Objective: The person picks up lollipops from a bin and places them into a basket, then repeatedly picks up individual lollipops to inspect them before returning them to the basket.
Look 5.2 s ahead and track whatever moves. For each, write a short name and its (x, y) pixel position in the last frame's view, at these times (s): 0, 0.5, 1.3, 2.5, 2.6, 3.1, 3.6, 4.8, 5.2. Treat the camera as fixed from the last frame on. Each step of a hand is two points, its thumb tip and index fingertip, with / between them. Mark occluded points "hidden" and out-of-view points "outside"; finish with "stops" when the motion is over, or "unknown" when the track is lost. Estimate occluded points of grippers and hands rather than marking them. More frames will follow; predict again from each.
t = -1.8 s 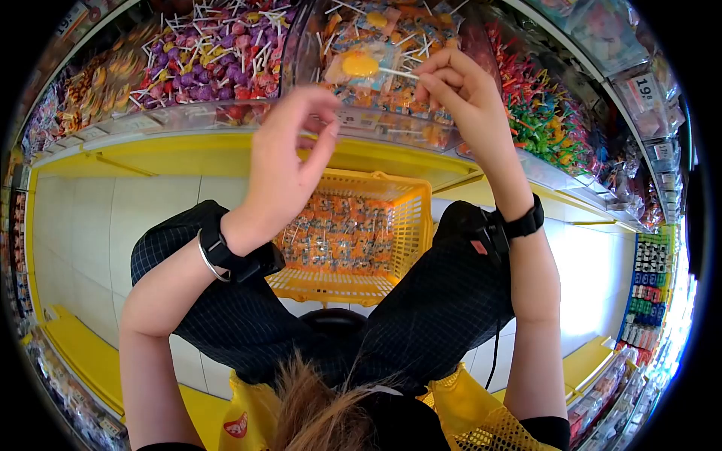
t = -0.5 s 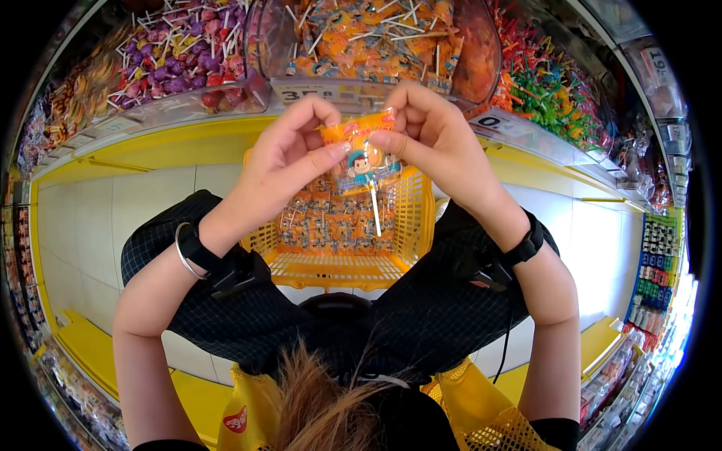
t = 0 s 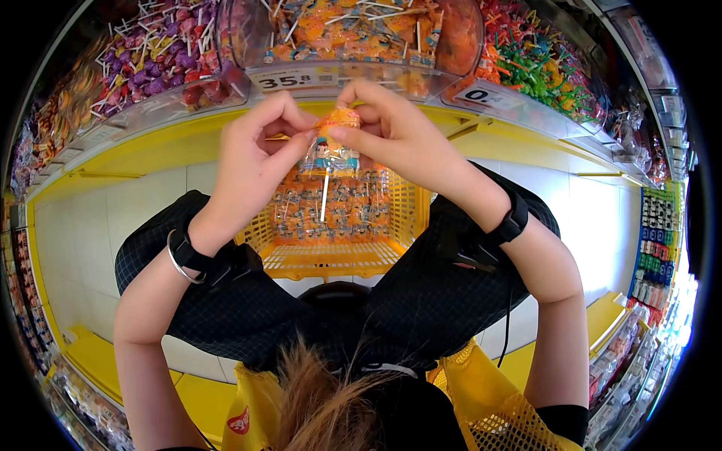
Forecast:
orange wrapped lollipop: (332, 149) (323, 143) (321, 159) (326, 162) (330, 164) (316, 186) hidden hidden hidden
left hand: (308, 132)/(303, 130) (299, 115)/(293, 106) (308, 143)/(307, 134) (321, 133)/(317, 139) (333, 143)/(328, 140) (318, 182)/(313, 179) (327, 184)/(322, 177) (449, 228)/(472, 203) (455, 222)/(479, 205)
right hand: (331, 131)/(343, 116) (327, 114)/(337, 111) (329, 135)/(310, 130) (333, 134)/(343, 126) (340, 133)/(348, 130) (382, 136)/(387, 132) (396, 132)/(406, 128) (358, 125)/(364, 122) (384, 88)/(390, 98)

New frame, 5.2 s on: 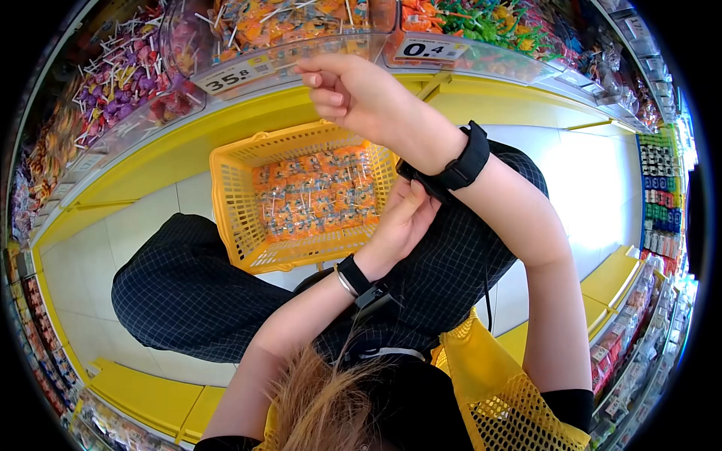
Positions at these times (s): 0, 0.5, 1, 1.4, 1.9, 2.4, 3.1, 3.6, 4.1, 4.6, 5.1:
left hand: (409, 176)/(437, 157) (407, 180)/(434, 161) (417, 184)/(430, 156) (376, 171)/(398, 149) (428, 195)/(422, 161) (415, 179)/(420, 160) (412, 184)/(420, 163) (195, 97)/(223, 79) (186, 85)/(203, 57) (221, 112)/(243, 86) (152, 98)/(154, 84)
right hand: (304, 61)/(313, 68) (286, 77)/(290, 70) (285, 73)/(289, 71) (319, 21)/(319, 28) (300, 30)/(302, 42) (282, 104)/(275, 97) (282, 78)/(284, 73) (265, 119)/(272, 111) (265, 260)/(246, 213) stops

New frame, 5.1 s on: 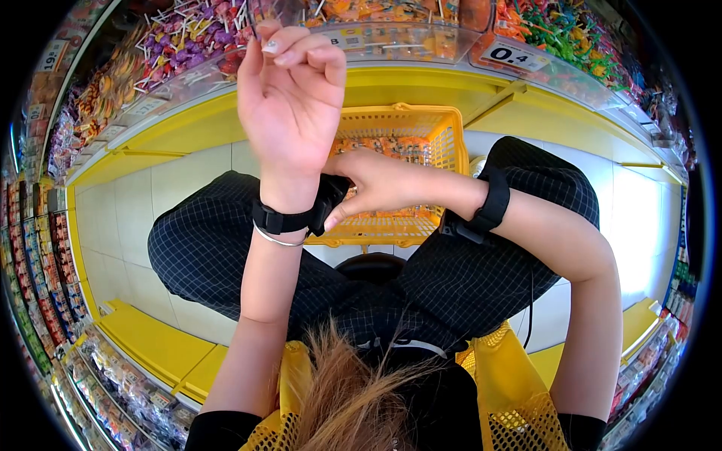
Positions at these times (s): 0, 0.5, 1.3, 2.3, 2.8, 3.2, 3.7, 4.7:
left hand: (246, 41)/(255, 26) (349, 63)/(368, 61) (347, 76)/(379, 75) (327, 34)/(362, 31) (342, 37)/(372, 38) (339, 34)/(368, 32) (343, 32)/(369, 32) (366, 56)/(380, 51)
right hand: (329, 228)/(312, 179) (323, 222)/(327, 186) (346, 198)/(328, 168) (316, 206)/(306, 187) (313, 203)/(309, 188) (312, 202)/(313, 190) (314, 205)/(314, 192) (313, 208)/(308, 184)

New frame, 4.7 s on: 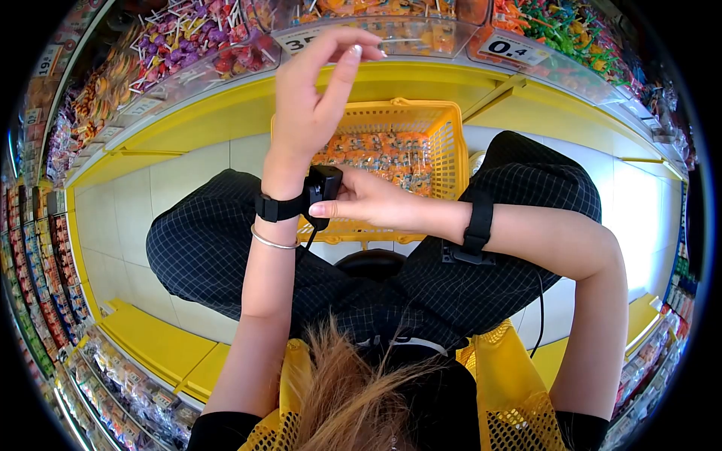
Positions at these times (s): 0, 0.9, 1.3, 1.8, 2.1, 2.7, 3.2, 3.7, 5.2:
left hand: (359, 50)/(374, 45) (382, 72)/(394, 45) (383, 75)/(393, 53) (257, 48)/(271, 19) (317, 41)/(340, 25) (345, 52)/(365, 43) (353, 51)/(375, 41) (260, 44)/(298, 15) (346, 57)/(369, 49)
right hand: (309, 206)/(304, 181) (315, 210)/(305, 179) (317, 207)/(314, 178) (313, 204)/(312, 180) (312, 201)/(312, 178) (312, 206)/(308, 174) (320, 225)/(318, 190) (314, 225)/(305, 190) (314, 215)/(309, 191)

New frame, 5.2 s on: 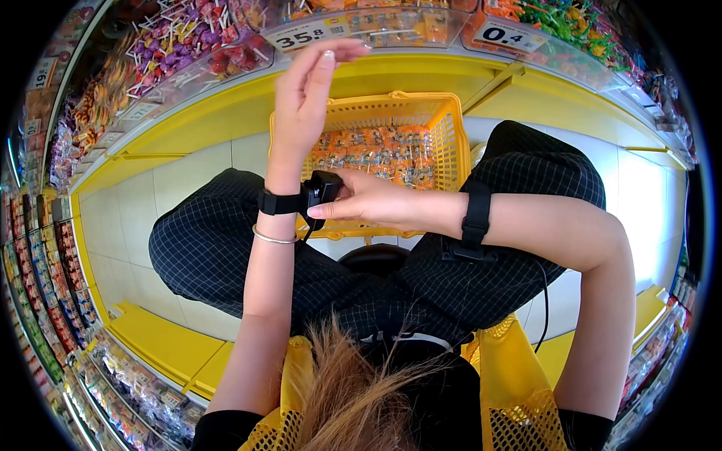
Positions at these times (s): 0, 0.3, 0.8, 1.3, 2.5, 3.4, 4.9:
left hand: (333, 50)/(357, 41) (349, 59)/(371, 54) (264, 45)/(295, 21) (282, 43)/(318, 25) (260, 63)/(294, 25) (264, 86)/(279, 67) outside
right hand: (309, 211)/(306, 187) (310, 207)/(307, 183) (308, 228)/(304, 194) (303, 221)/(295, 200) (297, 203)/(311, 194) (340, 194)/(346, 192) outside

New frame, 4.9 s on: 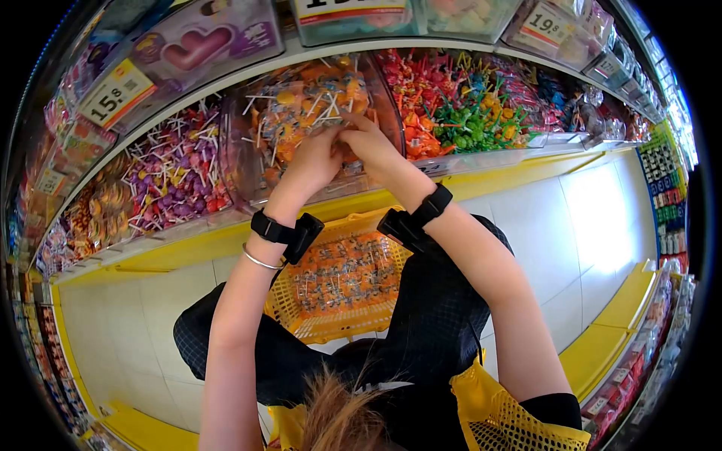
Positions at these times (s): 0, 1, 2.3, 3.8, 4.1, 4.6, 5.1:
orange wrapped lollipop: hidden (320, 244) (331, 253) (328, 263) (353, 280) stops
left hand: (341, 141)/(344, 127) (318, 250)/(298, 227) (317, 255)/(312, 246) (351, 271)/(351, 267) (386, 301)/(368, 279) (385, 287)/(374, 273) (387, 289)/(377, 280)
right hand: (339, 131)/(341, 111) (313, 218)/(316, 208) (331, 221)/(321, 237) (311, 211)/(318, 221) (309, 193)/(310, 216) (290, 244)/(297, 236) (285, 252)/(300, 246)

